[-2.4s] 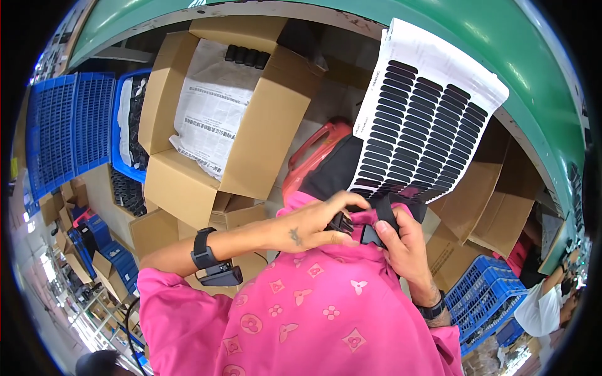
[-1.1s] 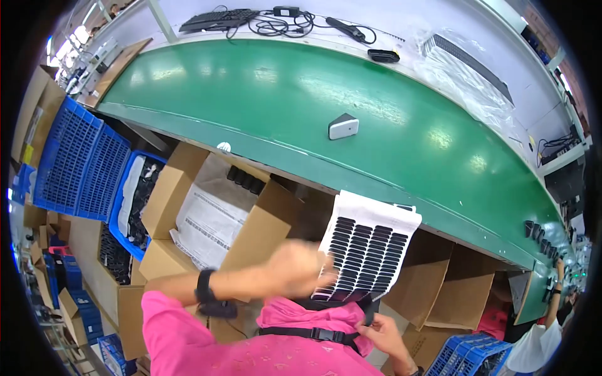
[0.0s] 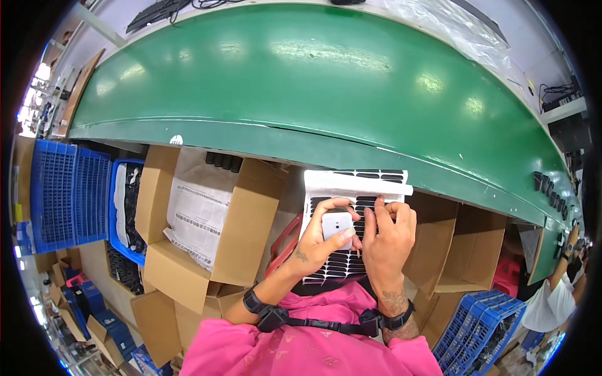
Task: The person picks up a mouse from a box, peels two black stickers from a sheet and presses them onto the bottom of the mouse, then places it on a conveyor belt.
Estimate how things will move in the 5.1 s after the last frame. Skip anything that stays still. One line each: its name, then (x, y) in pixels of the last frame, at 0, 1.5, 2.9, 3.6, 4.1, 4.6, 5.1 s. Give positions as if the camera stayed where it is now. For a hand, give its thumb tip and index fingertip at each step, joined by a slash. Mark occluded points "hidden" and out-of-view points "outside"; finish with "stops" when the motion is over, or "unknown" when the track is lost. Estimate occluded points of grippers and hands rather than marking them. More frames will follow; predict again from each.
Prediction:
black mouse with pale grey underside: (338, 229) (377, 264) (358, 259) (355, 274) (312, 224) (318, 226) (263, 224)
black oblong sticker: hidden (383, 266) (358, 243) (316, 230) (292, 222) (298, 225) hidden
left hand: (351, 233)/(348, 202) (375, 279)/(386, 245) (357, 255)/(367, 232) (343, 286)/(356, 249) (307, 233)/(320, 206) (308, 236)/(325, 209) (261, 243)/(282, 198)
right hand: (372, 214)/(381, 201) (399, 265)/(402, 264) (387, 260)/(382, 260) (363, 279)/(364, 264) (350, 217)/(356, 198) (339, 212)/(347, 205) (339, 217)/(342, 215)

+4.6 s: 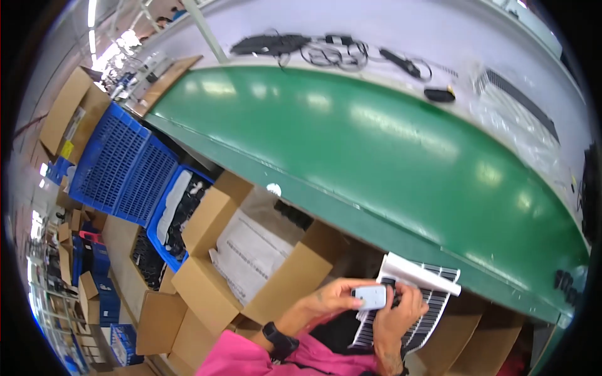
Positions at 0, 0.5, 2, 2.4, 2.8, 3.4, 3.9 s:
black mouse with pale grey underside: (370, 297) (327, 287) (415, 338) (413, 337) (411, 338) (409, 338) (399, 332)
black oblong sticker: (354, 293) hidden hidden hidden hidden hidden (388, 348)
black oblong sticker: hidden hidden (422, 340) (419, 339) (418, 339) (414, 339) (407, 319)
left hand: (362, 304)/(379, 285) (327, 303)/(350, 269) (414, 349)/(421, 328) (414, 348)/(420, 327) (412, 348)/(418, 327) (411, 349)/(415, 326) (402, 328)/(412, 321)
right hand: (390, 290)/(399, 285) (392, 294)/(395, 293) (431, 343)/(436, 340) (430, 343)/(435, 340) (427, 341)/(432, 339) (422, 341)/(431, 337) (428, 331)/(434, 333)

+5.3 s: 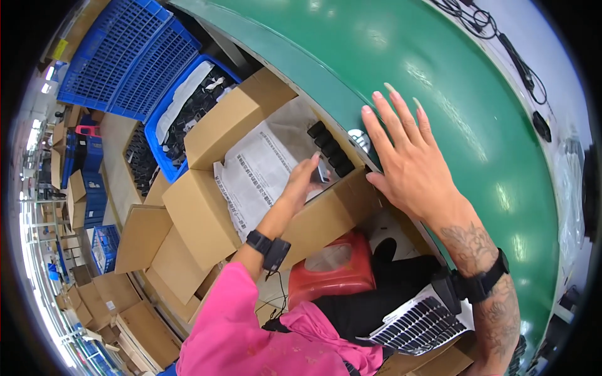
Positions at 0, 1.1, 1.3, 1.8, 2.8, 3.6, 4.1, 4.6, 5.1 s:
black mouse with pale grey underside: (320, 173) (304, 129) (303, 124) (306, 117) hidden (299, 121) stops
left hand: (315, 154)/(323, 162) (301, 135)/(303, 139) (301, 130)/(298, 130) (314, 129)/(308, 124) (318, 111)/(320, 104) (334, 172)/(331, 153) (336, 182)/(342, 169) (333, 232)/(334, 222) (403, 319)/(400, 315)
right hand: (385, 167)/(375, 112) (396, 182)/(376, 145) (396, 184)/(373, 142) (396, 178)/(373, 142) (400, 184)/(378, 142) (399, 177)/(376, 138) (375, 171)/(352, 130) (516, 230)/(535, 208) (520, 326)/(521, 327)

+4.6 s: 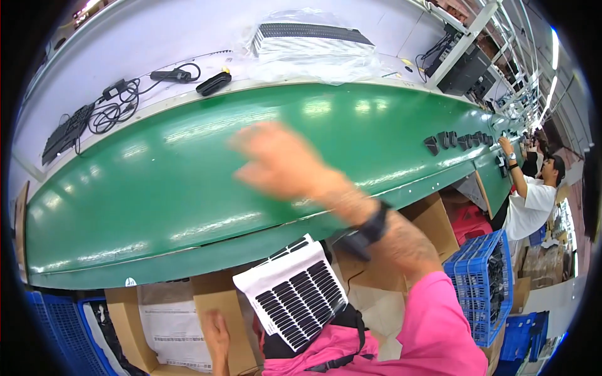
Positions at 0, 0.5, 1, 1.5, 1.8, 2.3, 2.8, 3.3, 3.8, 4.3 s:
black mouse with pale grey underside: (431, 145) (425, 142) (331, 331) (295, 309) (283, 309) (297, 291) (290, 297) (325, 307) stops
left hand: (222, 318)/(217, 312) (269, 320)/(263, 321) (342, 340)/(331, 308) (306, 312)/(284, 284) (284, 312)/(265, 286) (287, 294)/(271, 265) (285, 298)/(269, 274) (325, 321)/(319, 293) stops
right hand: (247, 176)/(238, 145) (420, 141)/(422, 139) (339, 339)/(326, 327) (332, 278)/(334, 256) (308, 283)/(311, 260) (311, 274)/(315, 261) (321, 281)/(323, 280) (338, 305)/(340, 300) (337, 301)/(340, 301) (334, 301)/(336, 300)

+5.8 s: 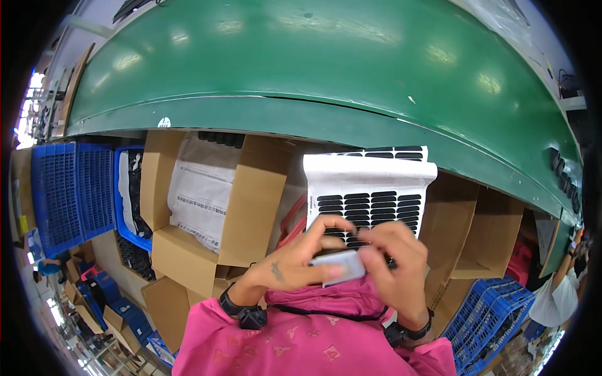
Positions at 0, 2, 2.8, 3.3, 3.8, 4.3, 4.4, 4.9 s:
black mouse with pale grey underside: (339, 267) (359, 254) (387, 259) (387, 256) (386, 259) (345, 243) (324, 230) (212, 176)
black oblong sticker: hidden (424, 229) (397, 261) (396, 257) (395, 258) (353, 230) (327, 220) hidden
left hand: (343, 273)/(347, 228) (365, 266)/(375, 229) (386, 277)/(394, 233) (387, 272)/(395, 230) (384, 277)/(394, 231) (352, 244)/(363, 223) (339, 226)/(346, 222) (196, 172)/(211, 167)
right hand: (355, 263)/(357, 243) (431, 232)/(433, 243) (420, 263)/(420, 266) (415, 261)/(419, 260) (407, 261)/(416, 258) (437, 216)/(443, 233) (417, 194)/(429, 213) (194, 122)/(175, 93)

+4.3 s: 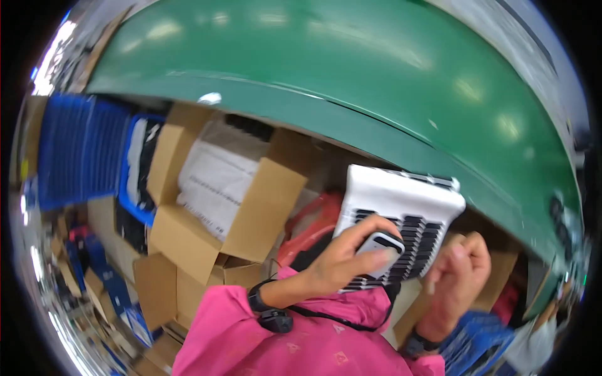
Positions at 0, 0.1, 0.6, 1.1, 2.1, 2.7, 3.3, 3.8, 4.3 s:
black mouse with pale grey underside: (380, 254) (360, 239) (241, 162) (229, 139) (238, 118) (230, 113) hidden hidden hidden
black mouse with pale grey underside: (559, 210) (559, 210) (559, 210) (559, 210) (559, 210) (559, 210) (559, 210) (555, 204) (550, 197)
white sheet of black stickers: (395, 224) (395, 224) (395, 224) (395, 224) (395, 224) (395, 224) (395, 224) (395, 224) (389, 237)
black oblong sticker: (388, 243) (365, 230) hidden hidden hidden hidden hidden hidden hidden
left hand: (389, 256)/(396, 238) (378, 238)/(380, 235) (225, 155)/(242, 153) (219, 136)/(228, 133) (237, 125)/(234, 121) (230, 117)/(227, 115) unknown
right hand: (461, 243)/(461, 260) (457, 223)/(460, 240) (245, 105)/(232, 70) (250, 107)/(225, 77) (265, 101)/(227, 68) (268, 102)/(234, 69) (260, 93)/(259, 48) (550, 195)/(561, 208) (544, 190)/(548, 194)

